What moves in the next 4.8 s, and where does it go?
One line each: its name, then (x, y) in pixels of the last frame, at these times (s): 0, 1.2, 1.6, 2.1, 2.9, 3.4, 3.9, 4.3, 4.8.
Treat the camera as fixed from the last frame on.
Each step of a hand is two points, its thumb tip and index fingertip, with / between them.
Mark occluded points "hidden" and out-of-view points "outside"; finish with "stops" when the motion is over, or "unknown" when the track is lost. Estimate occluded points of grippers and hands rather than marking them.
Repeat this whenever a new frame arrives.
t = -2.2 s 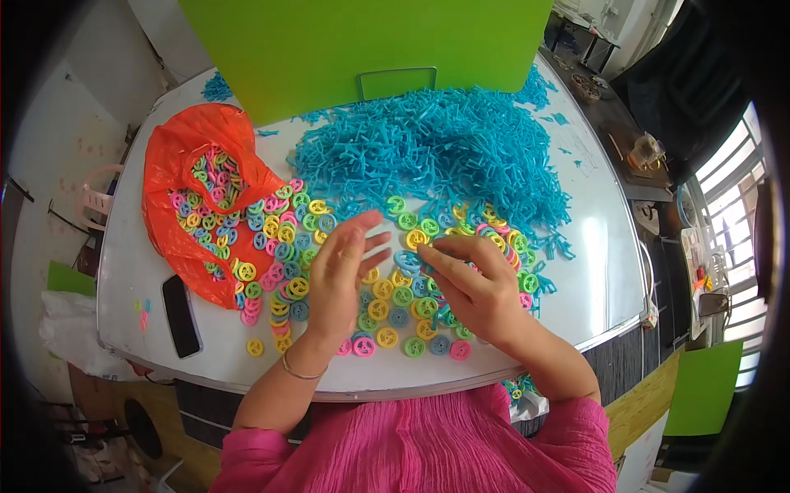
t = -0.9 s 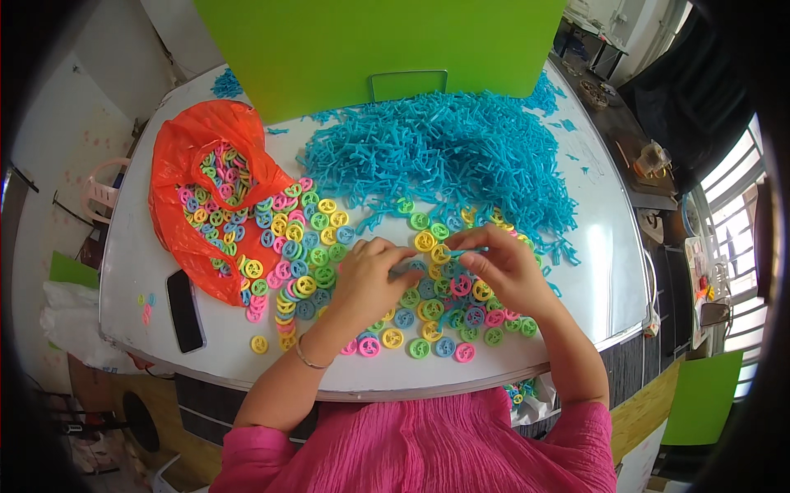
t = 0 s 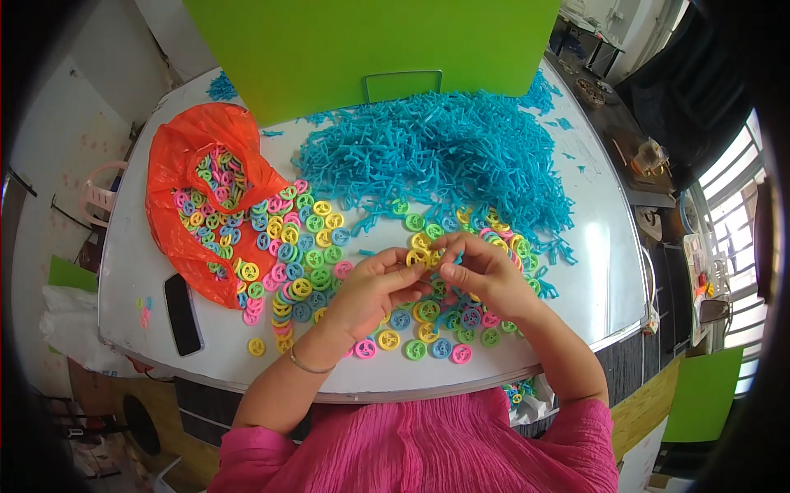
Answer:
teal plastic toy frame: (454, 260) (446, 272) (451, 275) (453, 273) (436, 264) (439, 264) (478, 231) (460, 246) (444, 260)
yellow plastic wheel: (418, 259) (420, 283) (425, 288) (426, 272) hidden hidden (462, 258) (449, 275) (435, 290)
left hand: (415, 260)/(424, 255) (410, 269)/(424, 291) (417, 272)/(423, 299) (399, 255)/(405, 286) (403, 262)/(413, 277) (415, 267)/(415, 286) (404, 277)/(399, 264) (404, 261)/(402, 250) (406, 265)/(408, 252)
right hand: (446, 265)/(445, 268) (432, 274)/(434, 272) (434, 278)/(441, 285) (442, 255)/(436, 268) (438, 286)/(442, 251) (440, 280)/(449, 268) (477, 237)/(466, 222) (451, 254)/(442, 251) (439, 271)/(431, 258)

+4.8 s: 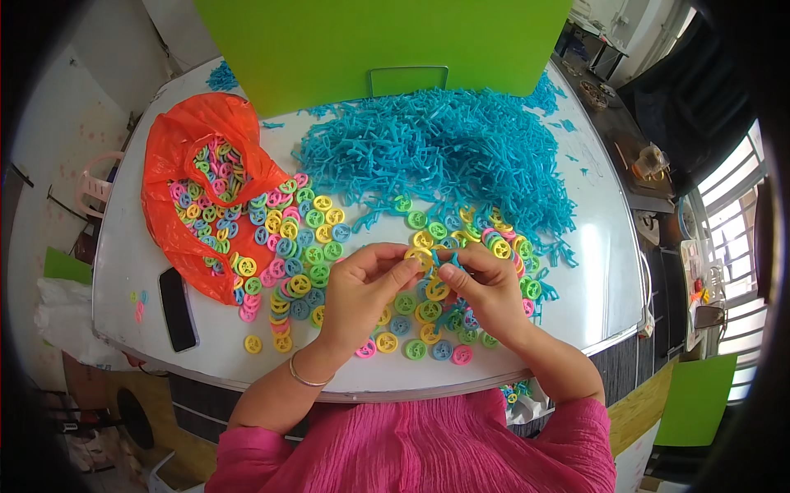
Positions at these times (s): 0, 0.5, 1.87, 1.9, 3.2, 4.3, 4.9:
teal plastic toy frame: (447, 260) (441, 277) hidden hidden hidden hidden hidden
teal plastic toy frame: hidden hidden (384, 247) (384, 247) (413, 273) (423, 287) (429, 291)
yellow plastic wheel: hidden hidden (391, 287) (395, 283) (402, 250) (403, 274) (407, 283)
left hand: (408, 264)/(411, 250) (412, 273)/(418, 263) (381, 285)/(374, 261) (380, 283)/(372, 260) (398, 254)/(402, 245) (395, 255)/(408, 273) (393, 265)/(412, 285)
right hand: (442, 271)/(433, 257) (432, 292)/(425, 269) (531, 392)/(516, 369) (516, 381)/(502, 357) (450, 272)/(445, 251) (427, 289)/(428, 281) (419, 291)/(428, 285)

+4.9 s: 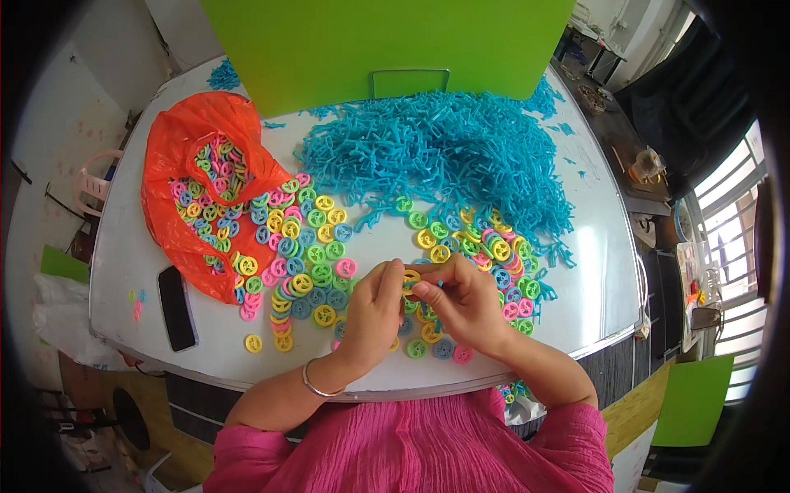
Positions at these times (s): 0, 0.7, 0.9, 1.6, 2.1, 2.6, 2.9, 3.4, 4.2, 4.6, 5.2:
teal plastic toy frame: (432, 289) (439, 294) (440, 295) (460, 258) (455, 248) (436, 265) (434, 281) (442, 280) hidden hidden hidden
yellow plastic wheel: (409, 282) (411, 278) (422, 269) (434, 268) (443, 281) (419, 298) hidden hidden hidden hidden hidden
yellow plastic wheel: hidden hidden hidden hidden (386, 277) (416, 269) (420, 270) (426, 272) hidden hidden hidden
left hand: (395, 264)/(413, 285) (399, 261)/(399, 289) (399, 259)/(402, 282) (415, 272)/(416, 267) (391, 288)/(385, 278) (410, 264)/(402, 279) (412, 270)/(404, 280) (414, 273)/(415, 274) (347, 253)/(330, 229) (381, 264)/(367, 254) (379, 236)/(380, 235)
right hand: (421, 290)/(429, 285) (426, 279)/(434, 281) (435, 261)/(437, 268) (450, 271)/(451, 236) (451, 258)/(445, 246) (430, 278)/(422, 270) (423, 293)/(425, 273) (433, 294)/(428, 266) (551, 400)/(536, 366) (425, 249)/(421, 231) (422, 235)/(417, 222)

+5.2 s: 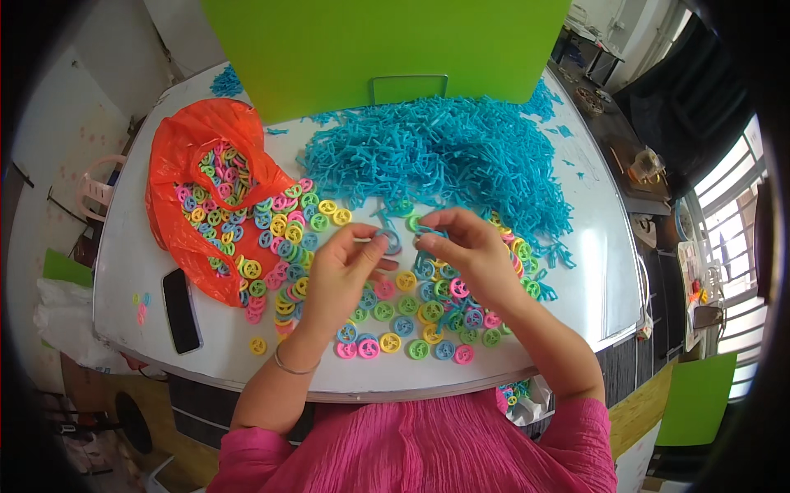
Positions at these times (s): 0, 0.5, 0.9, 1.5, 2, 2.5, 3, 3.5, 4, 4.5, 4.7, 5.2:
teal plastic toy frame: (427, 237) (427, 281) (423, 298) (456, 259) (437, 283) (432, 281) (441, 287) (448, 293) (442, 274) (480, 234) (456, 248) (440, 264)
blue plastic wheel: (388, 243) (416, 264) (415, 269) hidden hidden hidden hidden hidden hidden (459, 261) hidden hidden
blue plastic wheel: hidden hidden hidden (404, 259) (420, 287) (416, 281) (418, 286) (424, 277) (416, 274) hidden hidden hidden
blue plastic wheel: hidden hidden hidden hidden hidden hidden hidden hidden hidden (421, 271) (414, 256) (420, 263)
left hand: (381, 239)/(383, 237) (405, 261)/(401, 266) (407, 271)/(402, 266) (390, 250)/(399, 262) (409, 270)/(420, 288) (406, 277)/(413, 298) (405, 271)/(407, 296) (422, 276)/(419, 268) (403, 260)/(417, 284) (419, 275)/(422, 259) (415, 263)/(411, 247) (404, 262)/(411, 249)
right hand: (424, 237)/(418, 224) (431, 265)/(417, 250) (424, 281)/(414, 271) (448, 264)/(443, 250) (429, 296)/(424, 269) (425, 288)/(422, 278) (430, 278)/(428, 271) (440, 261)/(435, 244) (448, 291)/(428, 285) (479, 243)/(472, 227) (455, 259)/(450, 249) (432, 277)/(433, 262)

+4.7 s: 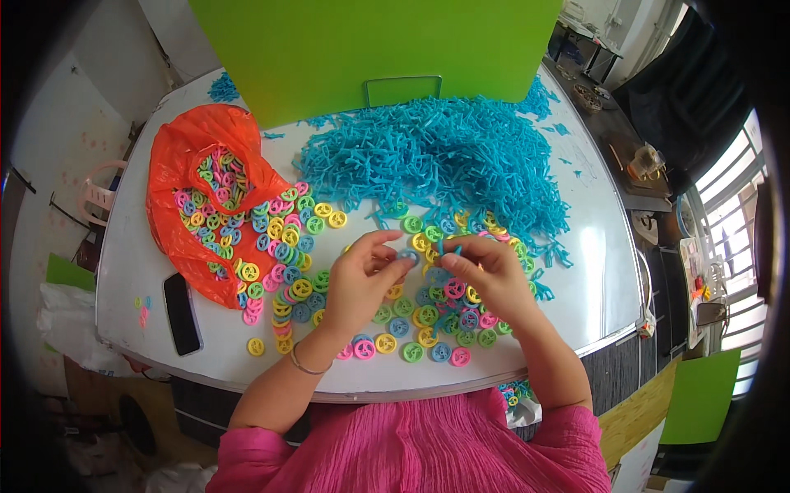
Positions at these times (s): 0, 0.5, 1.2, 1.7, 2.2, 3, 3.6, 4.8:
teal plastic toy frame: (448, 249) (432, 265) (430, 271) (529, 350) hidden hidden hidden hidden
yellow plastic wheel: (353, 253) (353, 253) (353, 253) (351, 254) (387, 253) hidden hidden hidden
teal plastic toy frame: hidden hidden hidden hidden hidden (440, 203) (434, 272) (430, 272)
green plastic wheel: hidden hidden hidden hidden hidden (384, 283) (409, 271) (409, 270)
left hand: (409, 265)/(404, 249) (396, 263)/(404, 251) (399, 268)/(407, 257) (351, 270)/(345, 251) (391, 281)/(384, 253) (388, 287)/(379, 271) (411, 269)/(420, 260) (404, 265)/(401, 259)
right hand: (447, 260)/(443, 249) (424, 278)/(426, 263) (425, 283)/(419, 257) (527, 367)/(516, 334) (531, 355)/(516, 328) (455, 201)/(453, 199) (430, 252)/(423, 244) (420, 279)/(411, 273)

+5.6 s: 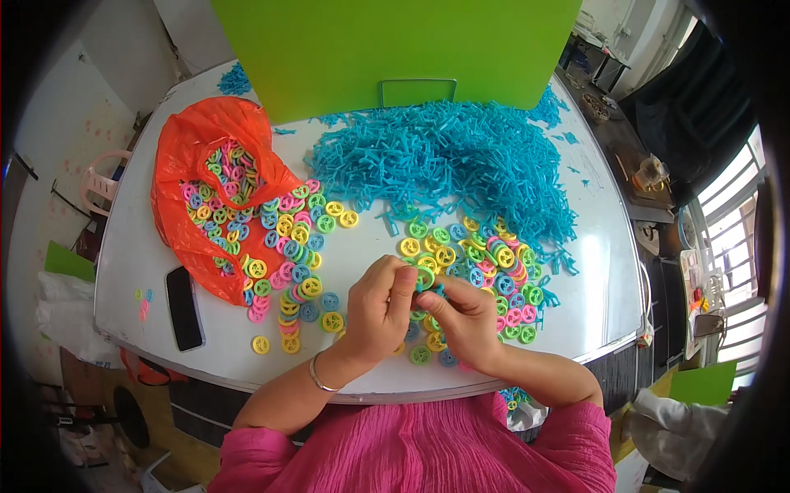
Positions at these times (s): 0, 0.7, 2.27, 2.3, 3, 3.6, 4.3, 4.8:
teal plastic toy frame: (438, 291) (445, 283) (466, 263) (465, 263) (454, 277) (457, 285) (453, 280) (450, 305)
green plastic wheel: (422, 279) (425, 271) hidden hidden hidden hidden hidden (458, 322)
green plastic wheel: hidden hidden (409, 289) (409, 287) (425, 285) (427, 292) stops
left hand: (413, 269)/(405, 282) (418, 274)/(405, 291) (413, 293)/(407, 274) (412, 291)/(404, 274) (415, 271)/(424, 298) (415, 275)/(432, 290) (423, 283)/(430, 296) (418, 284)/(409, 304)
right hand: (422, 296)/(414, 288) (433, 289)/(426, 284) (474, 269)/(462, 242) (474, 267)/(463, 241) (442, 285)/(435, 282) (442, 288)/(444, 286) (439, 287)/(438, 289) (439, 279)/(436, 289)

